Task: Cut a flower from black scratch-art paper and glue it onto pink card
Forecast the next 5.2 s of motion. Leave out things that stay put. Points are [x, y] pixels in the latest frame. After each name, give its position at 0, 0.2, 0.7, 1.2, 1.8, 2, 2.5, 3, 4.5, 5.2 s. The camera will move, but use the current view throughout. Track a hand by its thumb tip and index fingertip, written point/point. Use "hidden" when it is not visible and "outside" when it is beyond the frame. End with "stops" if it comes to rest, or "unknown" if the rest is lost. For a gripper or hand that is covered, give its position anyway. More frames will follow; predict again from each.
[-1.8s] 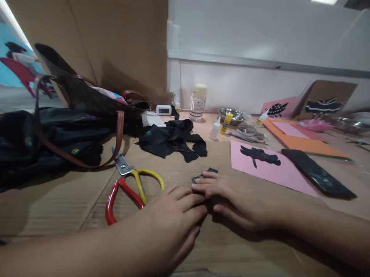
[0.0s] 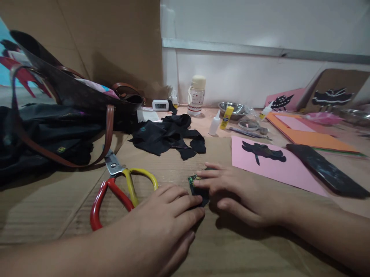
small black piece with pink strip: [198, 189] [197, 186] [198, 189] [198, 185] [198, 186] [198, 190] [197, 189] [200, 185] [210, 200] [231, 194]
left hand: [196, 229]/[210, 214] [195, 227]/[209, 215] [196, 229]/[213, 214] [195, 228]/[210, 218] [196, 230]/[210, 216] [195, 228]/[211, 216] [194, 227]/[210, 213] [193, 227]/[208, 216] [192, 213]/[199, 193] [216, 173]/[233, 153]
right hand: [215, 208]/[201, 201] [214, 212]/[201, 203] [209, 204]/[201, 198] [212, 210]/[201, 204] [214, 206]/[200, 199] [207, 196]/[195, 192] [210, 204]/[196, 198] [209, 181]/[204, 171] [220, 182]/[218, 180] [231, 164]/[228, 153]

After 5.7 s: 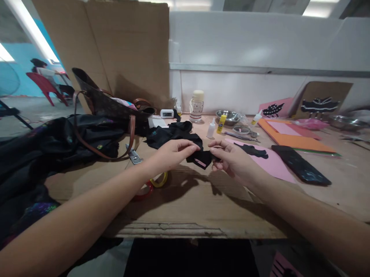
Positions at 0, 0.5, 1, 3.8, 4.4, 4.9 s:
red and yellow handled scissors: [138, 162] [138, 162] [138, 162] [138, 162] [139, 165] [177, 175]
small black piece with pink strip: [201, 158] [208, 157] [207, 158] [160, 119] [162, 121] [153, 123]
left hand: [198, 148]/[201, 151] [204, 170]/[203, 152] [203, 162]/[206, 152] [163, 118]/[162, 126] [165, 118]/[166, 124] [154, 116]/[154, 119]
right hand: [208, 149]/[210, 147] [212, 148]/[213, 147] [211, 151]/[210, 149] [170, 171]/[164, 166] [152, 180]/[147, 170] [199, 185]/[177, 171]

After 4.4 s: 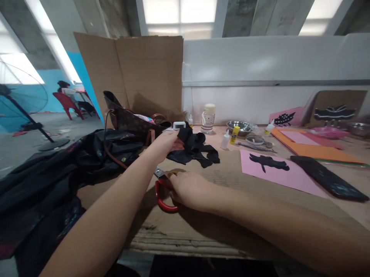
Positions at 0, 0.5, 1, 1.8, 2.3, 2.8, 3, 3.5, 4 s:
red and yellow handled scissors: [161, 178] [201, 188] [229, 149] [232, 155] [238, 152] [238, 151] [239, 150] [235, 156] [245, 148]
small black piece with pink strip: [182, 135] [172, 137] [210, 167] [218, 173] [219, 170] [212, 168] [212, 178] [214, 180] [222, 162]
left hand: [185, 132]/[186, 138] [173, 130]/[172, 133] [217, 155]/[211, 165] [223, 170]/[219, 173] [217, 173]/[219, 173] [206, 168]/[216, 171] [211, 171]/[216, 177] [223, 177]/[218, 181] [223, 159]/[220, 168]
right hand: [174, 194]/[168, 183] [224, 199]/[200, 184] [220, 160]/[224, 150] [221, 161]/[223, 157] [223, 162]/[224, 156] [223, 157]/[226, 152] [224, 156]/[226, 151] [223, 167]/[221, 163] [228, 157]/[231, 151]

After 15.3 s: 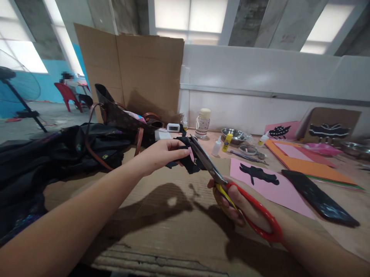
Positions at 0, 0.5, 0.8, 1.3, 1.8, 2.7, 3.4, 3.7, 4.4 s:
red and yellow handled scissors: hidden hidden [222, 185] [221, 183] [223, 178] [228, 173] [231, 172] [233, 172] [225, 180]
small black piece with pink strip: [187, 157] [185, 158] [184, 165] [185, 167] [204, 197] [208, 191] [212, 179] [211, 179] [182, 139]
left hand: [195, 152]/[190, 158] [194, 153]/[190, 160] [193, 160]/[191, 165] [195, 164]/[191, 169] [210, 196]/[209, 198] [210, 167]/[206, 169] [218, 182]/[211, 184] [218, 187]/[210, 187] [189, 137]/[186, 135]

